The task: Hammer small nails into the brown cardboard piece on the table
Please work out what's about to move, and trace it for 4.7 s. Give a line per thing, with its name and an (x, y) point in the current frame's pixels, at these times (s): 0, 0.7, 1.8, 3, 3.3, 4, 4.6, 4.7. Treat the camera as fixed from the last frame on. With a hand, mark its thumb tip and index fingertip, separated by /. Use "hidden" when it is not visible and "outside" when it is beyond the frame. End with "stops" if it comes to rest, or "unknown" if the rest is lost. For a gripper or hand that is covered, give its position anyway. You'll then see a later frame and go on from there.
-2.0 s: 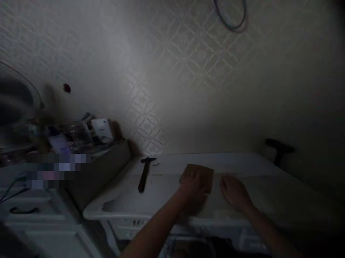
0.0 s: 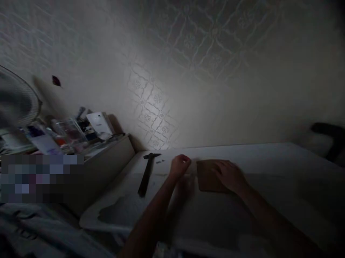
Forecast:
dark hammer: (147, 173) (147, 173) (147, 173) (148, 164) (147, 166) (190, 153) (240, 153) (240, 151)
small nail: (188, 161) (201, 169) (202, 172) (204, 173) (204, 173) hidden hidden hidden
left hand: (188, 162)/(189, 162) (202, 169)/(204, 170) (203, 174)/(205, 176) (149, 174)/(147, 168) (146, 174)/(144, 170) (186, 163)/(184, 157) (209, 164)/(203, 156) (200, 167)/(194, 160)
right hand: (214, 169)/(213, 164) (212, 173)/(213, 164) (211, 174)/(213, 165) (212, 168)/(212, 162) (212, 168)/(211, 162) (214, 161)/(210, 158) (232, 149)/(227, 152) (233, 149)/(228, 148)

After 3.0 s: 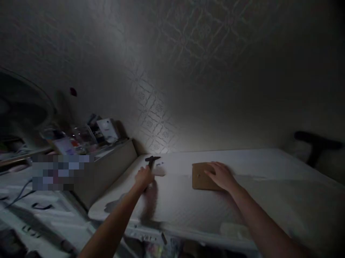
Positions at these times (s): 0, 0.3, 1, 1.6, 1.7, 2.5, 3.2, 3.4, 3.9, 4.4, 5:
brown cardboard piece: (205, 176) (205, 176) (205, 176) (205, 176) (205, 176) (203, 168) stops
dark hammer: (149, 166) (148, 167) (186, 155) (227, 156) (228, 154) (207, 158) (203, 164) stops
left hand: (150, 174)/(149, 170) (147, 174)/(146, 172) (183, 165)/(181, 160) (202, 165)/(198, 159) (194, 168)/(190, 163) (202, 179)/(197, 166) (197, 176)/(195, 167) unknown
right hand: (206, 170)/(207, 165) (207, 170)/(206, 165) (207, 163)/(204, 161) (221, 152)/(219, 155) (222, 152)/(219, 152) (211, 166)/(208, 162) (210, 171)/(206, 170) stops

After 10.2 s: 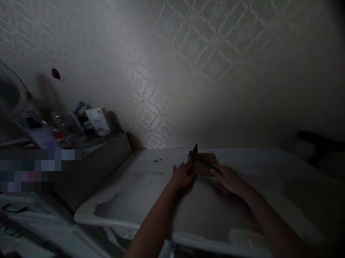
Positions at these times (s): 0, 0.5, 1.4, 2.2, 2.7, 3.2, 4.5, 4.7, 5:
dark hammer: (205, 163) (206, 163) (215, 157) (224, 162) (225, 163) (226, 164) (239, 176) stops
right hand: (211, 170)/(207, 168) (212, 170)/(207, 168) (219, 165)/(215, 162) (228, 170)/(226, 170) (231, 172)/(231, 176) (232, 172)/(232, 177) (214, 171)/(210, 171) stops

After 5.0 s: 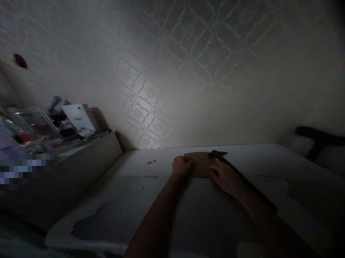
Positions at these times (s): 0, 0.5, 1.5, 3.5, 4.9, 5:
dark hammer: (240, 176) (240, 176) (228, 165) (216, 164) stops
right hand: (212, 171)/(208, 172) (213, 171)/(208, 172) (231, 170)/(232, 168) (218, 169)/(213, 161) stops

